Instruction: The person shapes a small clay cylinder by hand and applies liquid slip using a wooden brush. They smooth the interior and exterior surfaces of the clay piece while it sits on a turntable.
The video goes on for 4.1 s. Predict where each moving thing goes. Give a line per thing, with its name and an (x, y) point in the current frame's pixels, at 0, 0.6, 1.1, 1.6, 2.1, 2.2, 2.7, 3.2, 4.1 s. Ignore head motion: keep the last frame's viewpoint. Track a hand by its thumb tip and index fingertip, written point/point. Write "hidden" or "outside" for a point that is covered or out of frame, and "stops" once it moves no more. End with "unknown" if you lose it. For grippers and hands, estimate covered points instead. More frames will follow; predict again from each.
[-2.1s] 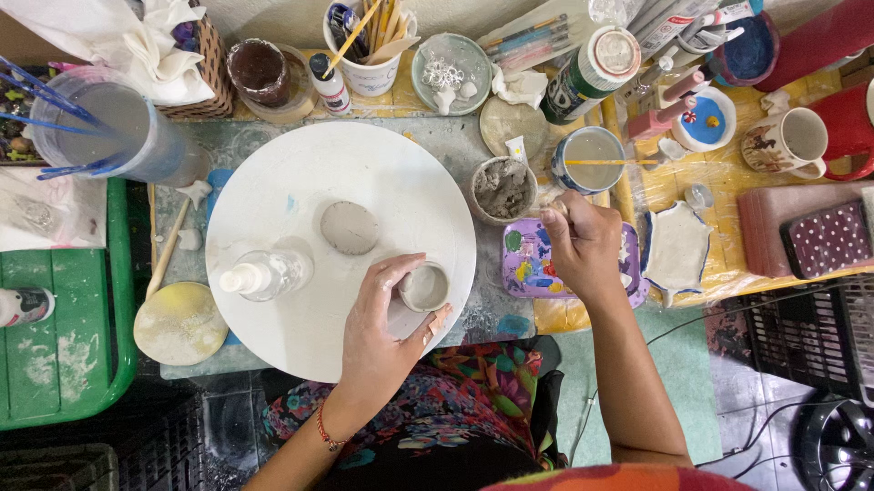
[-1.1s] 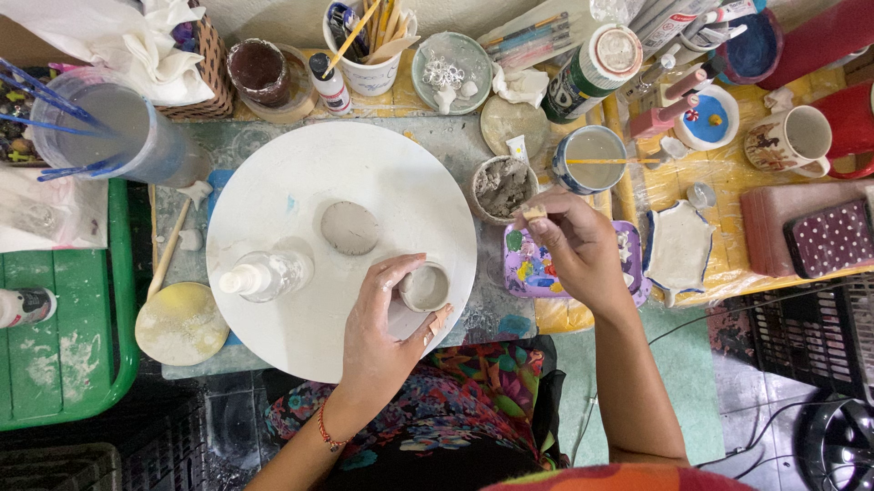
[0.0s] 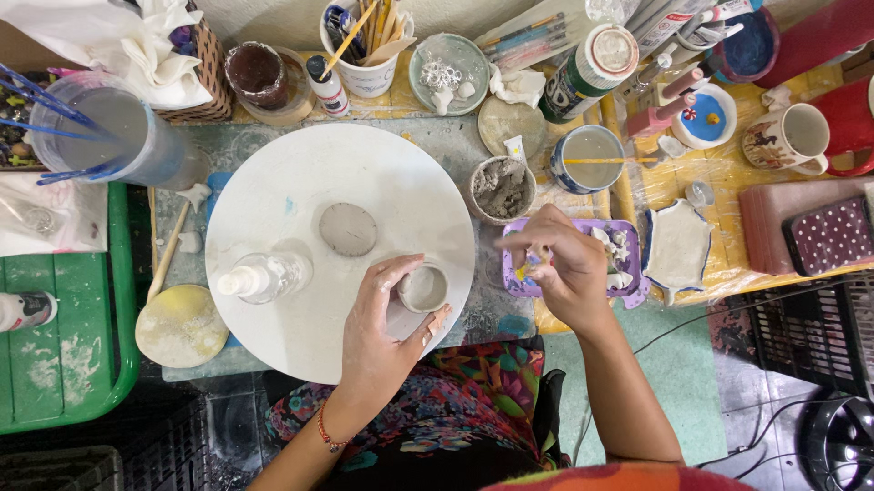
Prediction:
flat wooden modelling tool: (534, 255) (534, 253) (524, 251) (530, 235) (532, 205) (533, 200) (535, 173) stops
right hand: (527, 268)/(506, 244) (529, 250)/(502, 248) (522, 256)/(491, 238) (556, 228)/(519, 200) (528, 160)/(547, 127) (524, 168)/(545, 132) (573, 213)/(542, 203) (546, 262)/(524, 273) (502, 284)/(483, 282)

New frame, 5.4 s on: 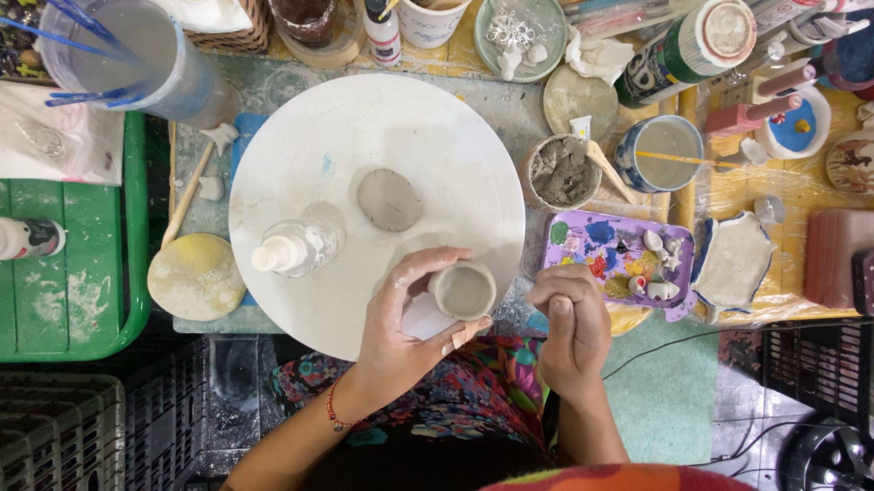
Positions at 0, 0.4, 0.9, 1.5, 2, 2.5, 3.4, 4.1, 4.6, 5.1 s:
left hand: (487, 328)/(454, 257) (476, 321)/(440, 245) (481, 340)/(447, 236) (486, 338)/(455, 243) (484, 323)/(465, 244) (486, 325)/(467, 248) (487, 329)/(472, 260) (484, 325)/(469, 251) (488, 327)/(451, 238) (494, 338)/(445, 241)
right hand: (559, 294)/(539, 294) (532, 303)/(542, 286) (578, 319)/(570, 316) (520, 330)/(542, 326) (511, 316)/(525, 304) (497, 317)/(511, 301) (501, 322)/(509, 312) (509, 311)/(527, 306) (515, 284)/(532, 277) (488, 290)/(495, 275)

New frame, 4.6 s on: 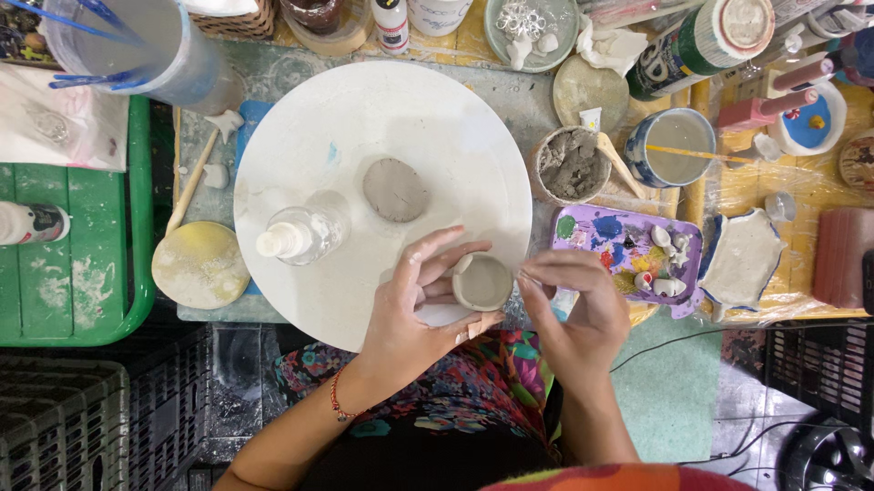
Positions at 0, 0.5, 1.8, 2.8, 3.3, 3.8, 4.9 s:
right hand: (523, 278)/(541, 271) (495, 283)/(504, 268) (475, 287)/(506, 264) (476, 264)/(470, 241) (474, 264)/(464, 241) (487, 265)/(462, 241) (482, 276)/(483, 249)

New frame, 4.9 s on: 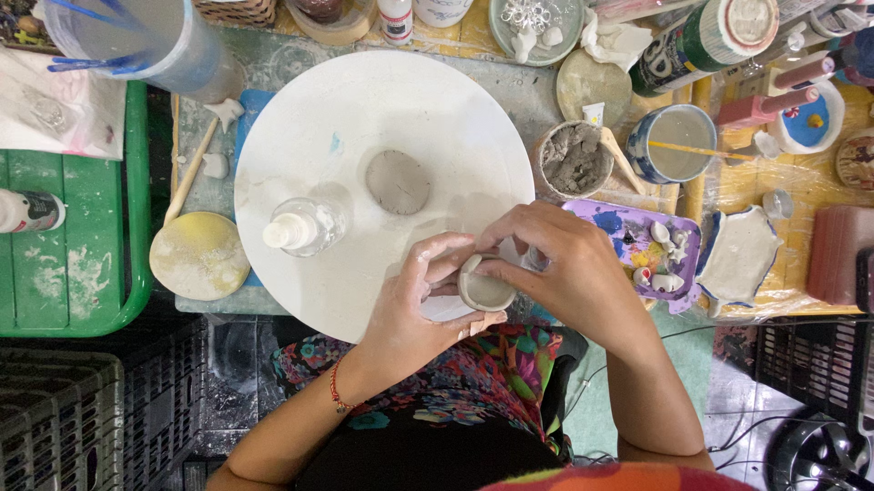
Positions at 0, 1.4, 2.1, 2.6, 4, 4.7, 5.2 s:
right hand: (487, 271)/(489, 244) (492, 282)/(486, 241) (494, 270)/(496, 210) (496, 268)/(505, 214) (492, 276)/(522, 211) (500, 272)/(491, 239) (509, 270)/(501, 229)

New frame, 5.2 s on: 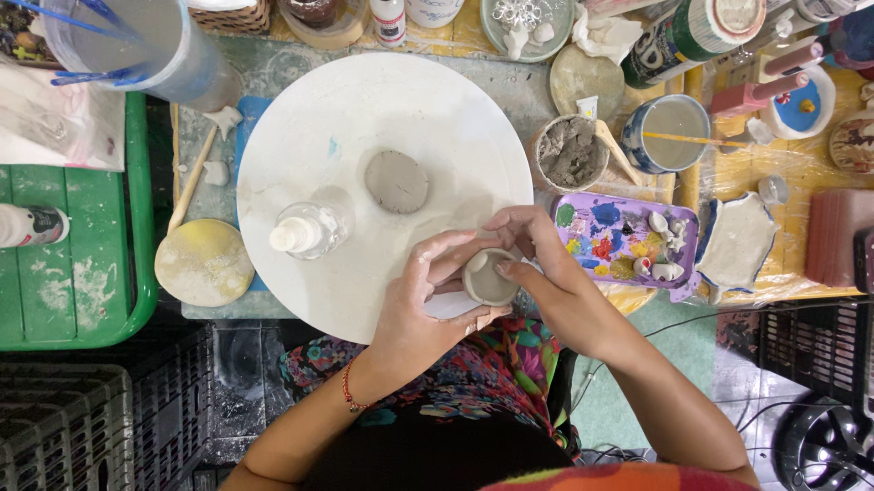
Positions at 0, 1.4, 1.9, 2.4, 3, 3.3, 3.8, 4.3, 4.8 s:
flat wooden modelling tool: (617, 153) (617, 153) (617, 153) (617, 153) (765, 192) (729, 167) (782, 227) (580, 297) (564, 303)
left hand: (502, 313)/(469, 235) (503, 312)/(461, 231) (502, 316)/(463, 231) (494, 320)/(458, 232) (499, 325)/(467, 240) (501, 326)/(469, 241) (498, 325)/(472, 244) (499, 323)/(471, 244) (494, 317)/(461, 251)
right hand: (503, 267)/(494, 227) (510, 276)/(513, 261) (502, 277)/(495, 257) (621, 211)/(662, 187) (717, 178)/(721, 175) (708, 160)/(718, 161) (758, 213)/(760, 206) (581, 302)/(581, 284) (549, 292)/(560, 282)

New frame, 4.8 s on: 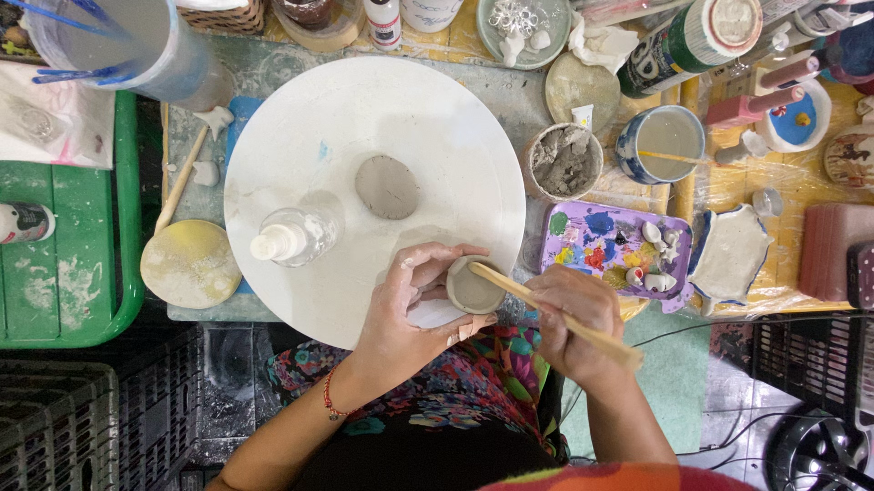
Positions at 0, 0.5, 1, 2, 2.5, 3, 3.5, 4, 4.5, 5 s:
flat wooden modelling tool: (556, 312) (547, 346) (613, 333) (544, 334) (520, 348) (560, 307) (553, 295) (551, 307) (540, 323) (536, 331)
left hand: (487, 324)/(455, 258) (489, 318)/(456, 254) (490, 330)/(461, 253) (492, 321)/(459, 251) (488, 325)/(458, 250) (485, 323)/(455, 248) (481, 321)/(452, 253) (481, 320)/(449, 251) (480, 313)/(443, 247) (486, 312)/(434, 246)
right hand: (542, 301)/(553, 291) (534, 326)/(549, 318) (611, 336)/(595, 309) (521, 346)/(532, 311) (484, 359)/(505, 327) (560, 314)/(543, 297) (548, 296)/(547, 278) (547, 305)/(551, 286) (535, 314)/(543, 297) (528, 321)/(537, 305)

